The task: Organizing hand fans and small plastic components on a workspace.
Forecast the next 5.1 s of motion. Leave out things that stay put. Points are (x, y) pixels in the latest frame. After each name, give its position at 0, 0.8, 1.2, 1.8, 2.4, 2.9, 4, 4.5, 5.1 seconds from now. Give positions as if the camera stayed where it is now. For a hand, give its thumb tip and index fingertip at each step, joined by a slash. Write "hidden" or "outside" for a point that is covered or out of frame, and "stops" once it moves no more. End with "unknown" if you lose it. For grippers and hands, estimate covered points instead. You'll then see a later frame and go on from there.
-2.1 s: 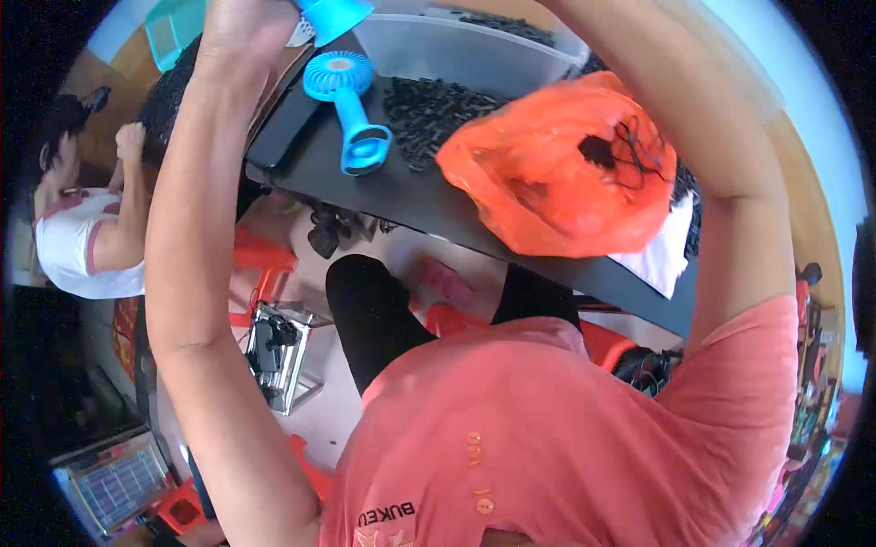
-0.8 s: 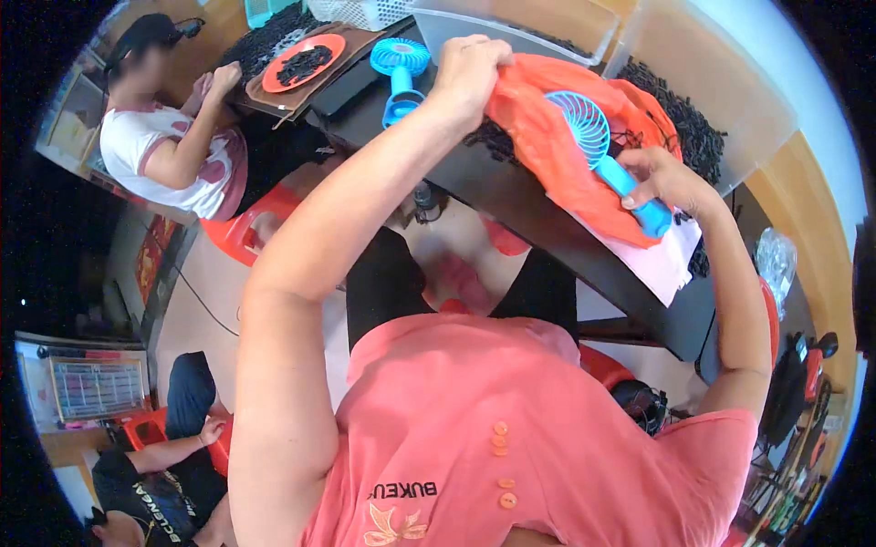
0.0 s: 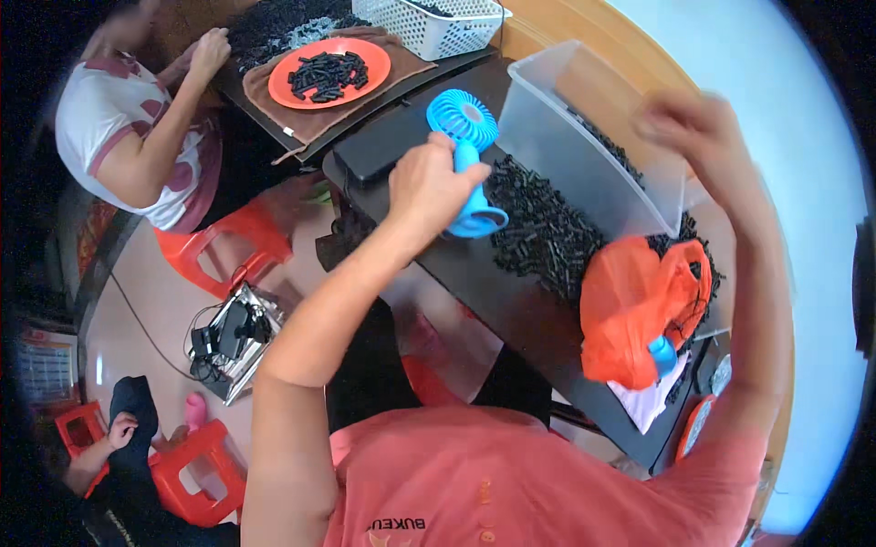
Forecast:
blue handheld fan with stand: (467, 159) (394, 107) (393, 75) (402, 56) (407, 61) (424, 68) (446, 70) (441, 73) (428, 75)
black charging cable: hidden hidden outside (521, 9) (527, 16) (533, 11) (541, 16) (540, 20) (537, 23)
left hand: (476, 171)/(445, 153) (378, 121)/(372, 106) (396, 93)/(386, 76) (401, 69)/(412, 52) (402, 77)/(417, 55) (406, 80)/(441, 59) (442, 86)/(458, 71) (451, 94)/(438, 83) (463, 104)/(416, 77)
right hand: (641, 132)/(646, 131) (498, 60)/(486, 53) (474, 39)/(479, 43) (460, 53)/(448, 41) (452, 65)/(443, 53) (471, 43)/(451, 48) (493, 54)/(477, 48) (494, 65)/(476, 62) (494, 74)/(482, 71)

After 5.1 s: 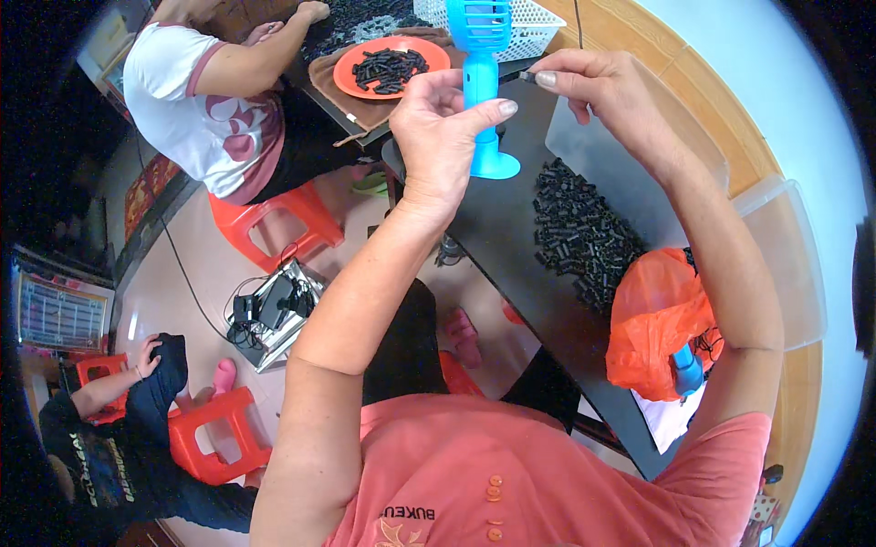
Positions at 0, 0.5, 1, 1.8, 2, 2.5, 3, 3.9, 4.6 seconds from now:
blue handheld fan with stand: (480, 75) (482, 72) (489, 84) (493, 79) (491, 83) (491, 85) (497, 91) (499, 92) (497, 100)
black charging cable: (579, 33) (579, 32) (585, 38) (591, 42) (589, 42) (585, 46) (593, 50) (584, 59) (587, 63)
left hand: (512, 104)/(470, 77) (481, 86)/(486, 68) (531, 111)/(511, 80) (508, 100)/(506, 72) (502, 97)/(501, 72) (528, 125)/(511, 72) (530, 130)/(519, 75) (533, 128)/(523, 77) (531, 136)/(519, 86)
right hand: (541, 78)/(531, 75) (547, 69)/(545, 80) (546, 80)/(542, 90) (549, 81)/(544, 87) (540, 80)/(535, 82) (531, 88)/(536, 93) (531, 98)/(541, 103) (536, 99)/(532, 101) (526, 111)/(524, 99)

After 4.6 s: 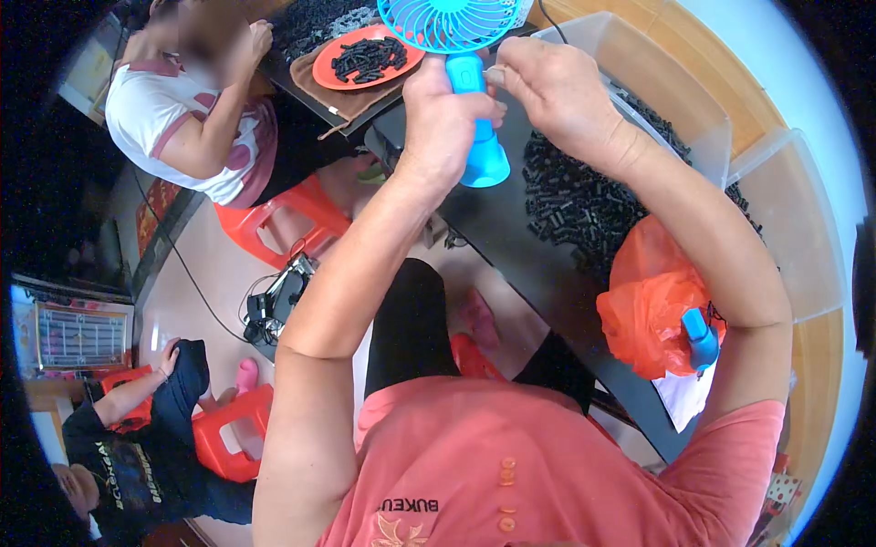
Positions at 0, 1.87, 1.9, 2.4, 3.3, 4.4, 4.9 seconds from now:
blue handheld fan with stand: (464, 72) (457, 91) (457, 91) (457, 91) (450, 95) (444, 89) (456, 89)
black charging cable: (552, 22) (557, 42) (557, 43) (556, 39) (563, 41) (549, 37) (555, 45)
left hand: (503, 105)/(486, 56) (494, 116)/(476, 74) (493, 116)/(475, 74) (484, 116)/(479, 78) (487, 120)/(475, 81) (485, 114)/(462, 71) (486, 119)/(470, 77)
right hand: (493, 79)/(493, 68) (490, 98)/(503, 91) (490, 100)/(503, 92) (485, 101)/(501, 99) (487, 112)/(493, 94) (482, 88)/(486, 89) (481, 95)/(495, 91)

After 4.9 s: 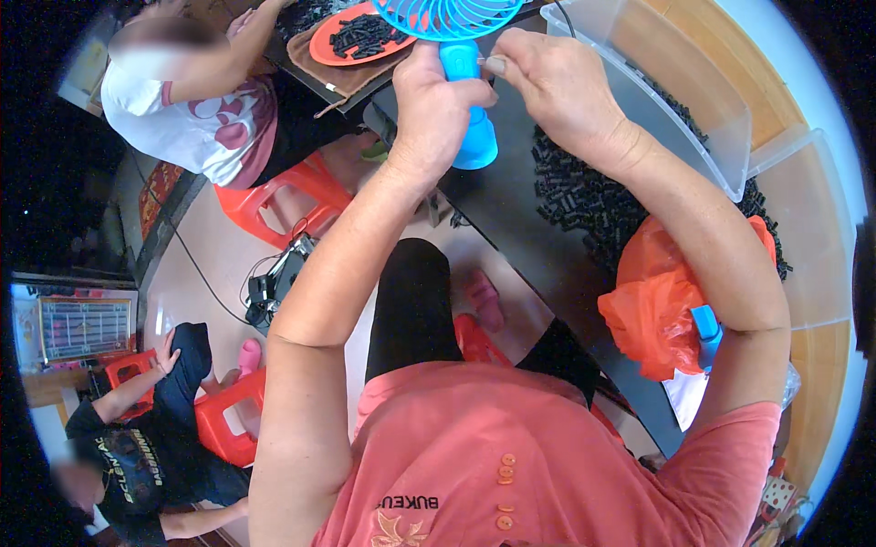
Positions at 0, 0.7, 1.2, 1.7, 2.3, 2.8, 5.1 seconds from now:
blue handheld fan with stand: (458, 60) (459, 67) (459, 66) outside outside outside hidden
orange plastic bag: (660, 298) (660, 298) (660, 298) (660, 298) (681, 303) (677, 306) hidden
black charging cable: (567, 21) (559, 28) (555, 21) outside outside outside hidden
left hand: (492, 93)/(474, 48) (496, 98)/(483, 48) (491, 99)/(478, 55) (504, 8)/outside outside (565, 2)/outside unknown
right hand: (486, 66)/(502, 63) (489, 71)/(504, 71) (486, 78)/(503, 68) (657, 20)/(654, 11) (777, 262)/(777, 259) (766, 271)/(768, 267) unknown

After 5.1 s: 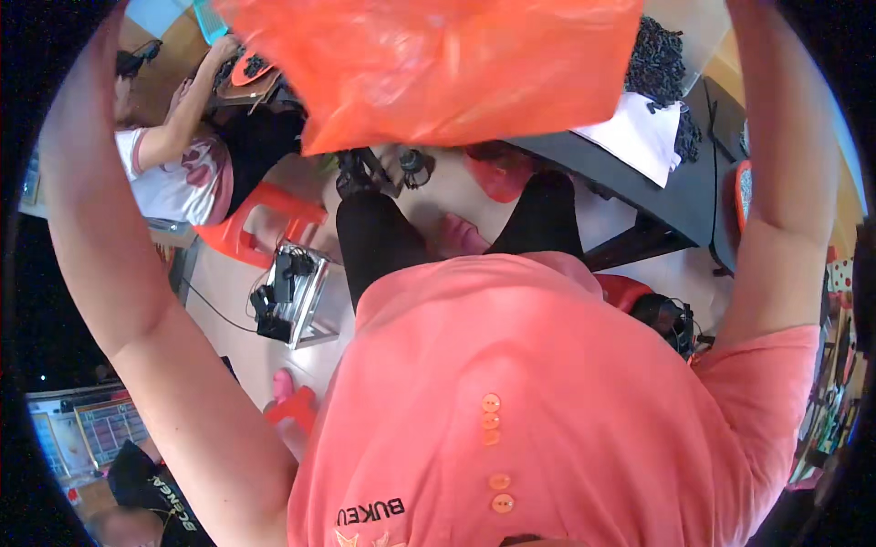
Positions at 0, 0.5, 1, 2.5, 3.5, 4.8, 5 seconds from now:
orange plastic bag: hidden (374, 216) (395, 166) hidden hidden (470, 159) (454, 151)

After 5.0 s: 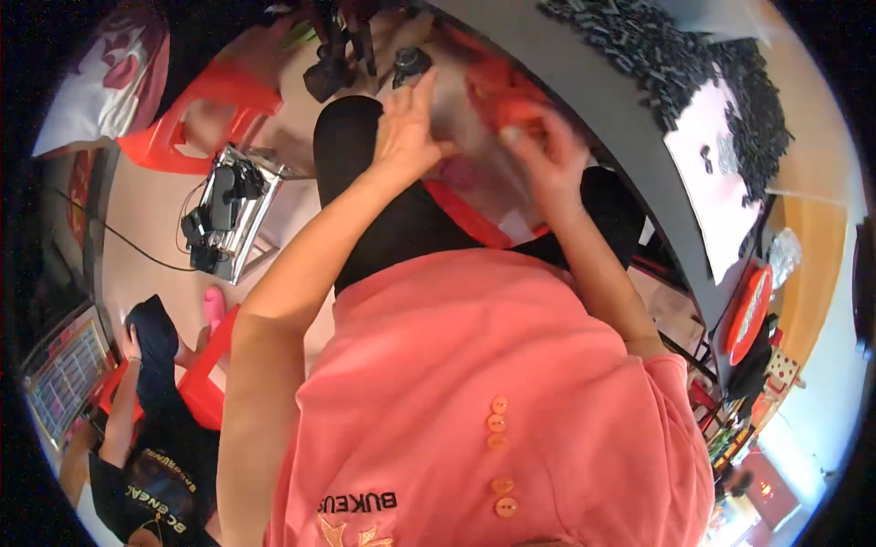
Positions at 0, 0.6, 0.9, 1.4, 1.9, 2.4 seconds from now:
orange plastic bag: (509, 98) (537, 171) (623, 249) (715, 253) (760, 329) (812, 315)
left hand: (450, 138)/(433, 72) (559, 196)/(581, 178) (554, 344)/(618, 324) (553, 310)/(612, 218) (715, 298)/(731, 253) (846, 271)/(837, 244)
right hand: (505, 141)/(514, 122) (497, 207)/(514, 156) (629, 204)/(638, 143) (761, 227)/(763, 181) (795, 332)/(799, 295) (830, 336)/(843, 311)

